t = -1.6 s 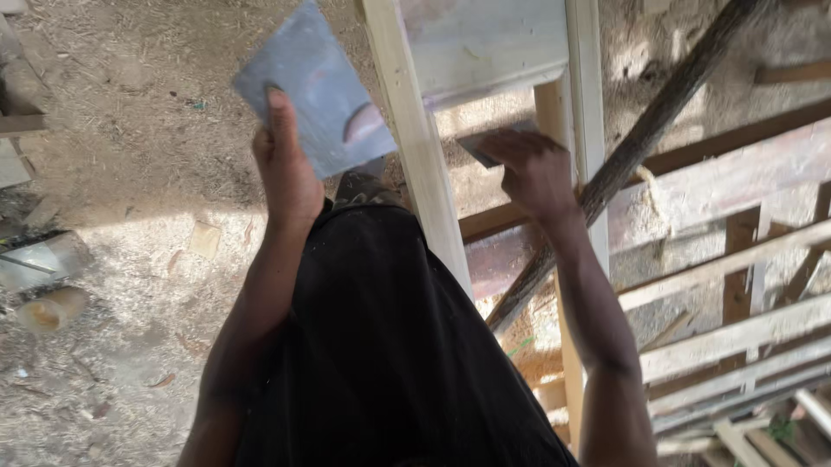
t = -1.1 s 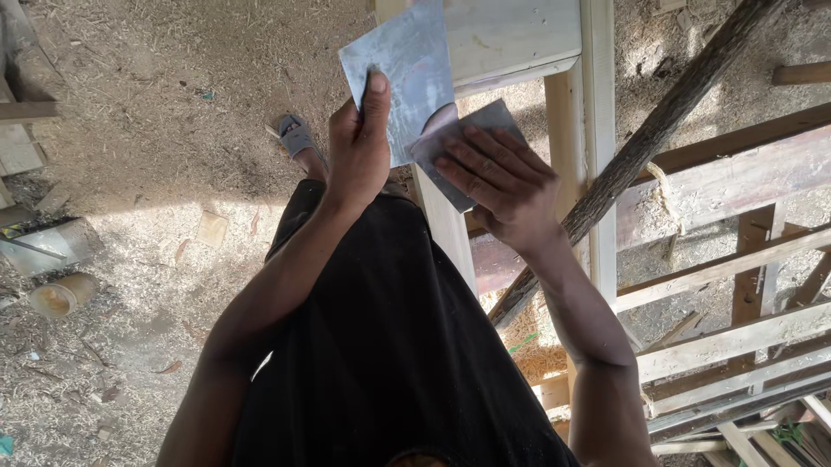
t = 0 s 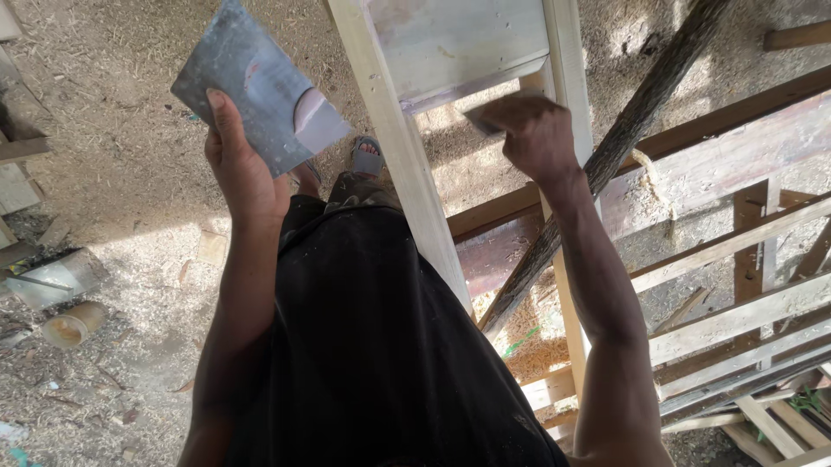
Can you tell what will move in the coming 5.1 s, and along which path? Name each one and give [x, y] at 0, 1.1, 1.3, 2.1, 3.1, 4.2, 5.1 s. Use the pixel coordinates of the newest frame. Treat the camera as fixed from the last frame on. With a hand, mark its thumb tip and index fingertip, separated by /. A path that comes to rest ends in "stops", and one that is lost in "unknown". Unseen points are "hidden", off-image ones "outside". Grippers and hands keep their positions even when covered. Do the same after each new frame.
large metal plate with pink putty: [257, 88] [230, 106] [233, 105] [246, 95] [374, 55] [447, 38] [310, 44]
small metal putty scraper: [504, 114] [503, 73] [508, 74] [525, 85] [481, 188] [542, 138] [504, 110]
left hand: [213, 106]/[248, 93] [182, 110]/[193, 87] [187, 114]/[199, 88] [198, 84]/[224, 68] [337, 25]/[364, 38] [393, 20]/[435, 33] [263, 45]/[288, 28]
right hand: [510, 106]/[485, 114] [493, 101]/[474, 91] [505, 95]/[486, 79] [534, 118]/[534, 84] [479, 198]/[482, 180] [525, 134]/[516, 135] [505, 131]/[482, 121]

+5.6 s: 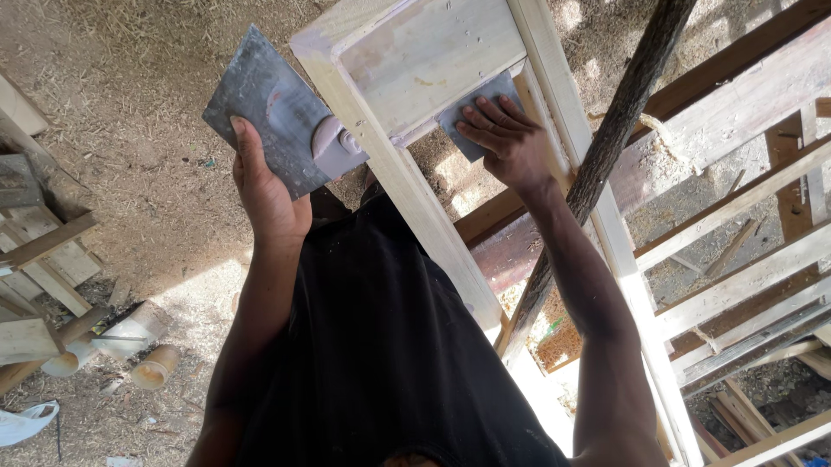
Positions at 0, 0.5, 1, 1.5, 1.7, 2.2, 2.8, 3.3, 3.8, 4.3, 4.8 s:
large metal plate with pink putty: [279, 115] [272, 123] [283, 123] [287, 122] [292, 124] [297, 129] [352, 112] [344, 94] [259, 90] [266, 98] [267, 102]
small metal putty scraper: [483, 117] [503, 110] [495, 112] [501, 146] [481, 126] [485, 150] [436, 196] [450, 195] [503, 87] [496, 88] [505, 96]
left hand: [236, 132]/[255, 101] [228, 139]/[247, 107] [241, 137]/[263, 109] [241, 135]/[267, 106] [248, 132]/[275, 104] [257, 144]/[285, 119] [318, 123]/[354, 120] [316, 104]/[330, 132] [209, 108]/[225, 79] [218, 110]/[235, 86] [218, 113]/[236, 91]
right hand: [483, 130]/[461, 131] [506, 111]/[481, 118] [489, 124]/[475, 121] [490, 148]/[480, 149] [480, 141]/[459, 133] [474, 153]/[459, 156] [421, 223]/[408, 222] [436, 216]/[423, 211] [492, 102]/[477, 98] [488, 112]/[476, 102] [506, 109]/[486, 108]

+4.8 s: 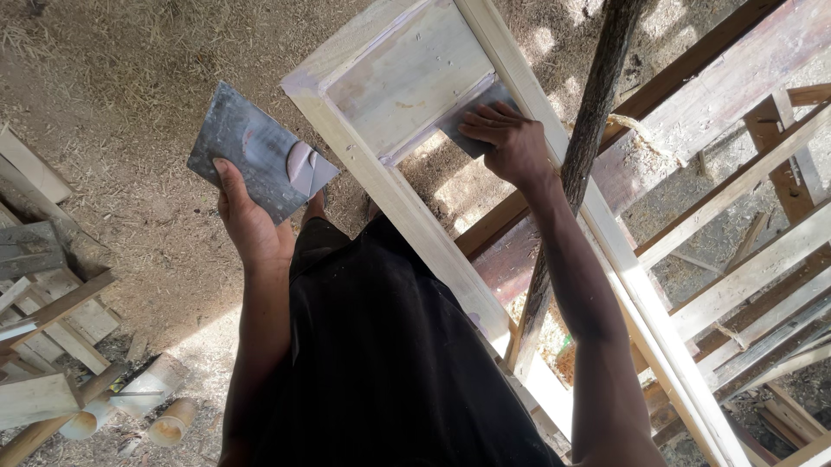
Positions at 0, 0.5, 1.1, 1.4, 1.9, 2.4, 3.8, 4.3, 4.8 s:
large metal plate with pink putty: [260, 153] [266, 159] [276, 156] [270, 161] [263, 168] [286, 158] [282, 133] [290, 152] [301, 151]
small metal putty scraper: [479, 119] [482, 114] [474, 117] [478, 116] [496, 139] [492, 159] [504, 104] [457, 112] [476, 122]
left hand: [216, 168]/[233, 147] [228, 174]/[245, 153] [238, 168]/[257, 148] [233, 174]/[250, 154] [224, 184]/[243, 161] [248, 172]/[267, 148] [233, 151]/[270, 115] [244, 161]/[265, 139] [262, 157]/[278, 135]
right hand: [482, 130]/[463, 132] [478, 127]/[464, 132] [469, 130]/[458, 132] [480, 127]/[462, 130] [501, 139]/[480, 146] [487, 161]/[488, 151] [506, 125]/[507, 110] [474, 129]/[460, 112] [482, 135]/[477, 116]

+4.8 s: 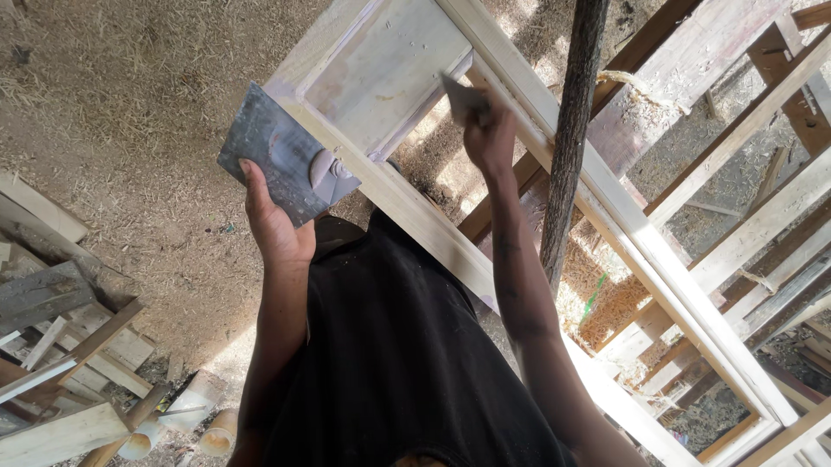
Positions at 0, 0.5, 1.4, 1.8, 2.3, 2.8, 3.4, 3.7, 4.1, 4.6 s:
large metal plate with pink putty: [286, 156] [331, 116] [294, 49] [299, 70] [311, 67] [311, 71] stops
small metal putty scraper: [465, 100] [447, 148] [489, 113] [503, 132] [504, 154] [467, 152] [511, 149] [502, 151] [481, 160] [494, 132]
left hand: [245, 169]/[263, 143] [299, 128]/[322, 131] [259, 57]/[271, 45] [261, 59]/[281, 60] [278, 52]/[288, 57] [278, 59]/[286, 66] [275, 62]/[285, 65] [275, 60]/[281, 63] stops
right hand: [474, 113]/[466, 94] [464, 157]/[440, 150] [514, 125]/[497, 113] [516, 154]/[509, 128] [497, 173]/[496, 137] [481, 174]/[467, 144] [506, 162]/[505, 133] [490, 170]/[496, 132] [474, 180]/[472, 144] [504, 150]/[496, 125]

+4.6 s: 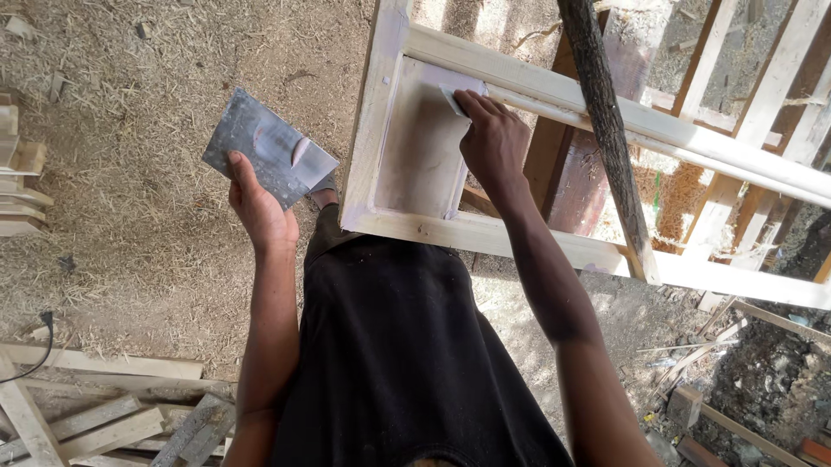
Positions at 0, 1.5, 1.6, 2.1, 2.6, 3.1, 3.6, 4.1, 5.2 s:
large metal plate with pink putty: [269, 149] [270, 153] [272, 157] [269, 159] [272, 152] [269, 156] [269, 152] [345, 111] [280, 156]
small metal putty scraper: [458, 101] [442, 83] [436, 80] [451, 97] [477, 99] [462, 77] [500, 131] [477, 189] [474, 155]
left hand: [233, 160]/[242, 152] [236, 163]/[252, 150] [237, 166]/[254, 153] [236, 168]/[253, 155] [238, 161]/[254, 154] [236, 165]/[252, 158] [235, 160]/[249, 147] [298, 125]/[327, 103] [236, 168]/[259, 143]
right hand: [478, 112]/[457, 94] [466, 99]/[441, 78] [459, 97]/[436, 75] [460, 114]/[437, 96] [508, 106]/[479, 93] [498, 91]/[468, 76] [519, 141]/[499, 130] [494, 205]/[478, 193] [475, 159]/[480, 138]

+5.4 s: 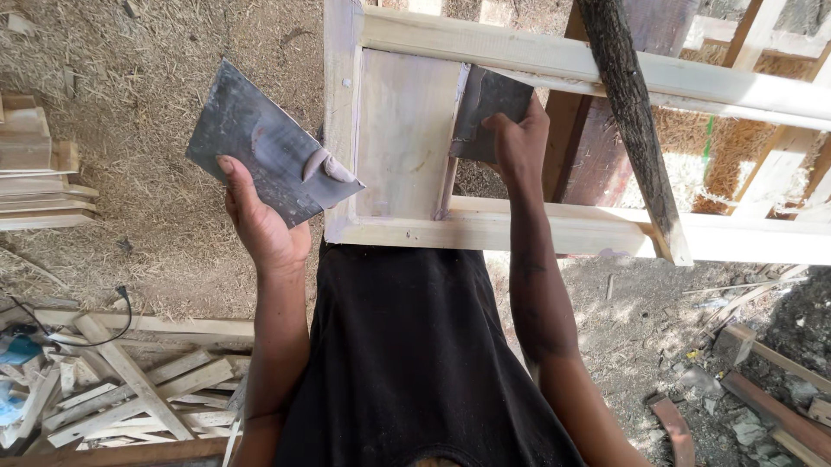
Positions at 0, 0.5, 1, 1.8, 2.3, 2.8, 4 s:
large metal plate with pink putty: [267, 147] [268, 142] [270, 142] [310, 117] [296, 107] [305, 95] [262, 144]
small metal putty scraper: [491, 115] [487, 121] [472, 130] [420, 208] [476, 140] [457, 146] [466, 54]
left hand: [222, 167]/[243, 134] [224, 163]/[245, 130] [227, 160]/[245, 128] [267, 143]/[297, 112] [254, 142]/[294, 122] [280, 110]/[321, 136] [224, 167]/[250, 141]
right hand: [492, 120]/[497, 96] [488, 127]/[493, 97] [476, 133]/[477, 106] [411, 250]/[406, 223] [478, 144]/[473, 137] [474, 145]/[441, 160] [460, 86]/[440, 46]

